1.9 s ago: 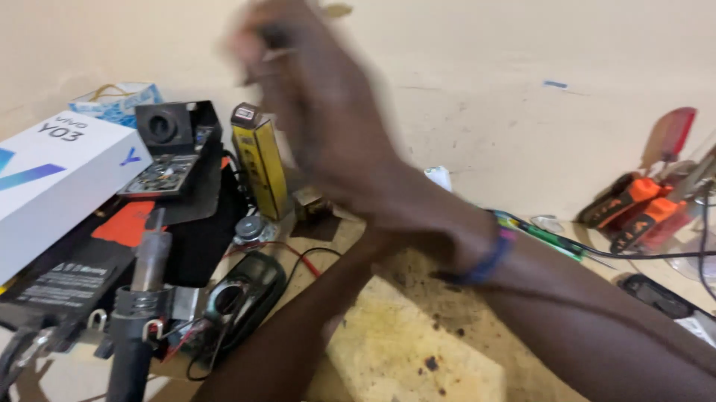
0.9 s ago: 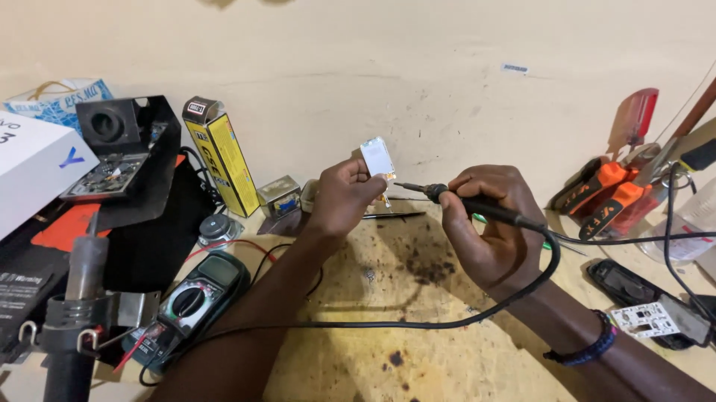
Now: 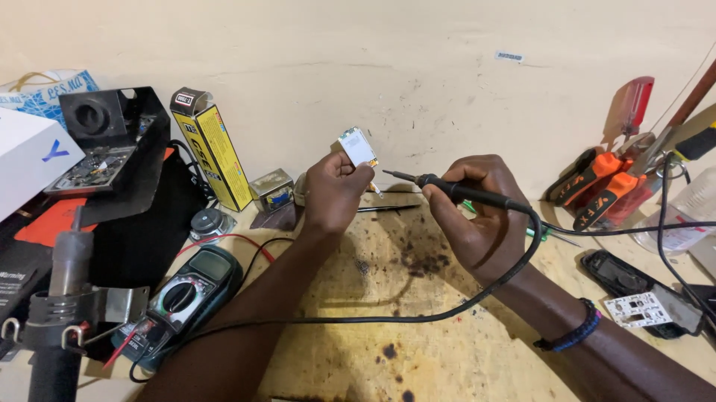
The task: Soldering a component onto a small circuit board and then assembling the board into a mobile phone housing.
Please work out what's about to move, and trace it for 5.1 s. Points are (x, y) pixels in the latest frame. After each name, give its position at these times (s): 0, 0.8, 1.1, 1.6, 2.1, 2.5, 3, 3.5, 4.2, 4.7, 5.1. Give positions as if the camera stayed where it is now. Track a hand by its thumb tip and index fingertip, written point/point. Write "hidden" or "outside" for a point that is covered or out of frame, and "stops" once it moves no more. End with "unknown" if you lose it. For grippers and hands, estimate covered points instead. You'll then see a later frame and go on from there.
black corded soldering iron: (451, 189) (456, 190) (455, 193) (454, 192) (456, 194) (452, 196) (452, 196) (453, 195) (452, 195) (454, 195) (465, 195)
small phone circuit board with white display: (360, 157) (375, 176) (376, 176) (375, 177) (375, 177) (375, 177) (376, 176) (376, 177) (376, 176) (377, 177) (384, 182)
left hand: (369, 168)/(369, 167) (383, 189)/(382, 192) (383, 191)/(380, 194) (384, 189)/(383, 191) (384, 190)/(382, 191) (386, 190)/(383, 190) (384, 191)/(381, 193) (384, 190)/(383, 192) (383, 191)/(382, 193) (385, 190)/(383, 193) (385, 195)/(386, 197)
right hand: (433, 182)/(451, 176) (435, 187)/(452, 185) (434, 187)/(447, 185) (433, 187)/(446, 183) (432, 188)/(447, 184) (431, 189)/(444, 185) (432, 187)/(444, 184) (434, 187)/(445, 182) (433, 186)/(443, 183) (433, 188)/(446, 186) (443, 188)/(459, 189)

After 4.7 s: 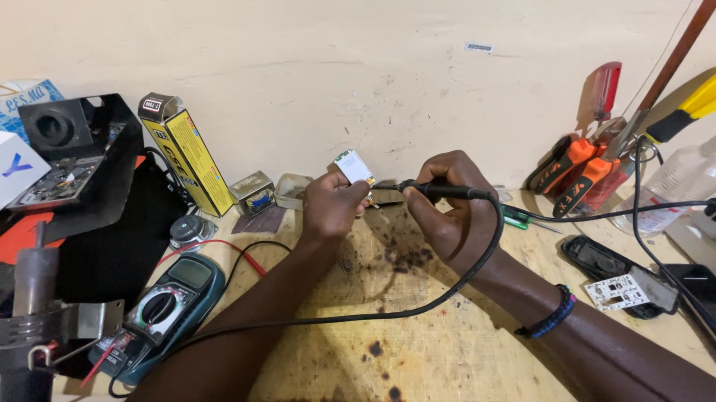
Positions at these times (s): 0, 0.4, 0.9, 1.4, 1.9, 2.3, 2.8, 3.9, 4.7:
black corded soldering iron: (432, 190) (442, 189) (437, 196) (431, 200) (430, 201) (428, 203) stops
small phone circuit board with white display: (358, 174) (366, 179) (366, 187) stops
left hand: (366, 188)/(365, 190) (366, 192)/(369, 194) (365, 200)/(367, 204) (363, 207)/(369, 201) (362, 208)/(367, 203) (360, 206)/(363, 201) (361, 205)/(363, 202) stops
right hand: (411, 183)/(424, 181) (421, 183)/(436, 183) (416, 187)/(427, 188) (410, 192)/(423, 194) (408, 193)/(422, 195) stops

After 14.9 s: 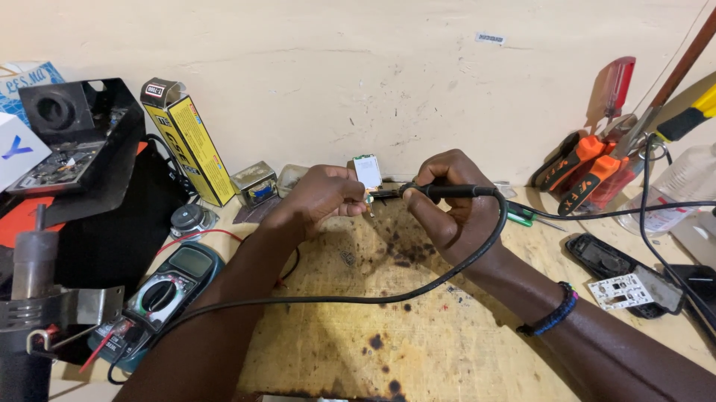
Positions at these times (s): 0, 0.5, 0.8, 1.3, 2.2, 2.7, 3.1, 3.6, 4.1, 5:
black corded soldering iron: (433, 192) (432, 191) (432, 191) (435, 191) (432, 191) (438, 190) (449, 188) (448, 187) (447, 188) (437, 193)
right hand: (410, 186)/(422, 185) (410, 188)/(422, 185) (412, 188)/(423, 186) (413, 183)/(424, 183) (411, 184)/(422, 182) (417, 179)/(427, 181) (426, 181)/(441, 185) (426, 177)/(439, 180) (426, 177)/(436, 182) (411, 186)/(426, 186)

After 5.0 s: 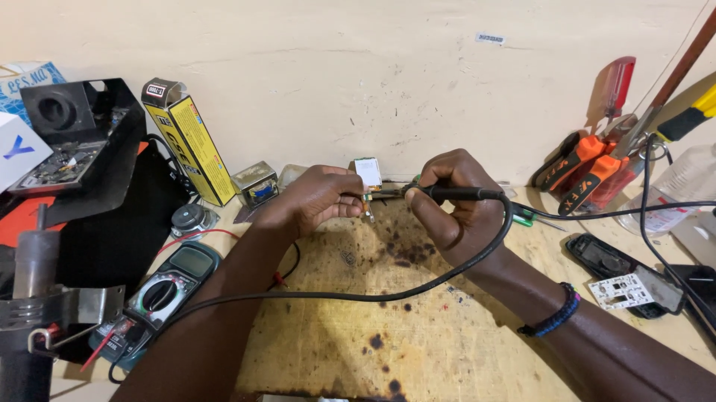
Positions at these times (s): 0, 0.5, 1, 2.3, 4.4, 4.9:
black corded soldering iron: (437, 193) (434, 192) (437, 191) (440, 191) outside (43, 111)
small phone circuit board with white display: (368, 181) (368, 181) (368, 181) (368, 181) (394, 161) (380, 161)
left hand: (369, 187)/(369, 190) (368, 189)/(368, 191) (370, 188)/(369, 190) (370, 189)/(369, 190) (310, 208)/(299, 210) (372, 197)/(360, 196)
right hand: (411, 186)/(426, 186) (411, 185)/(423, 184) (415, 184)/(427, 184) (416, 183)/(427, 186) outside (82, 115)/(40, 112)

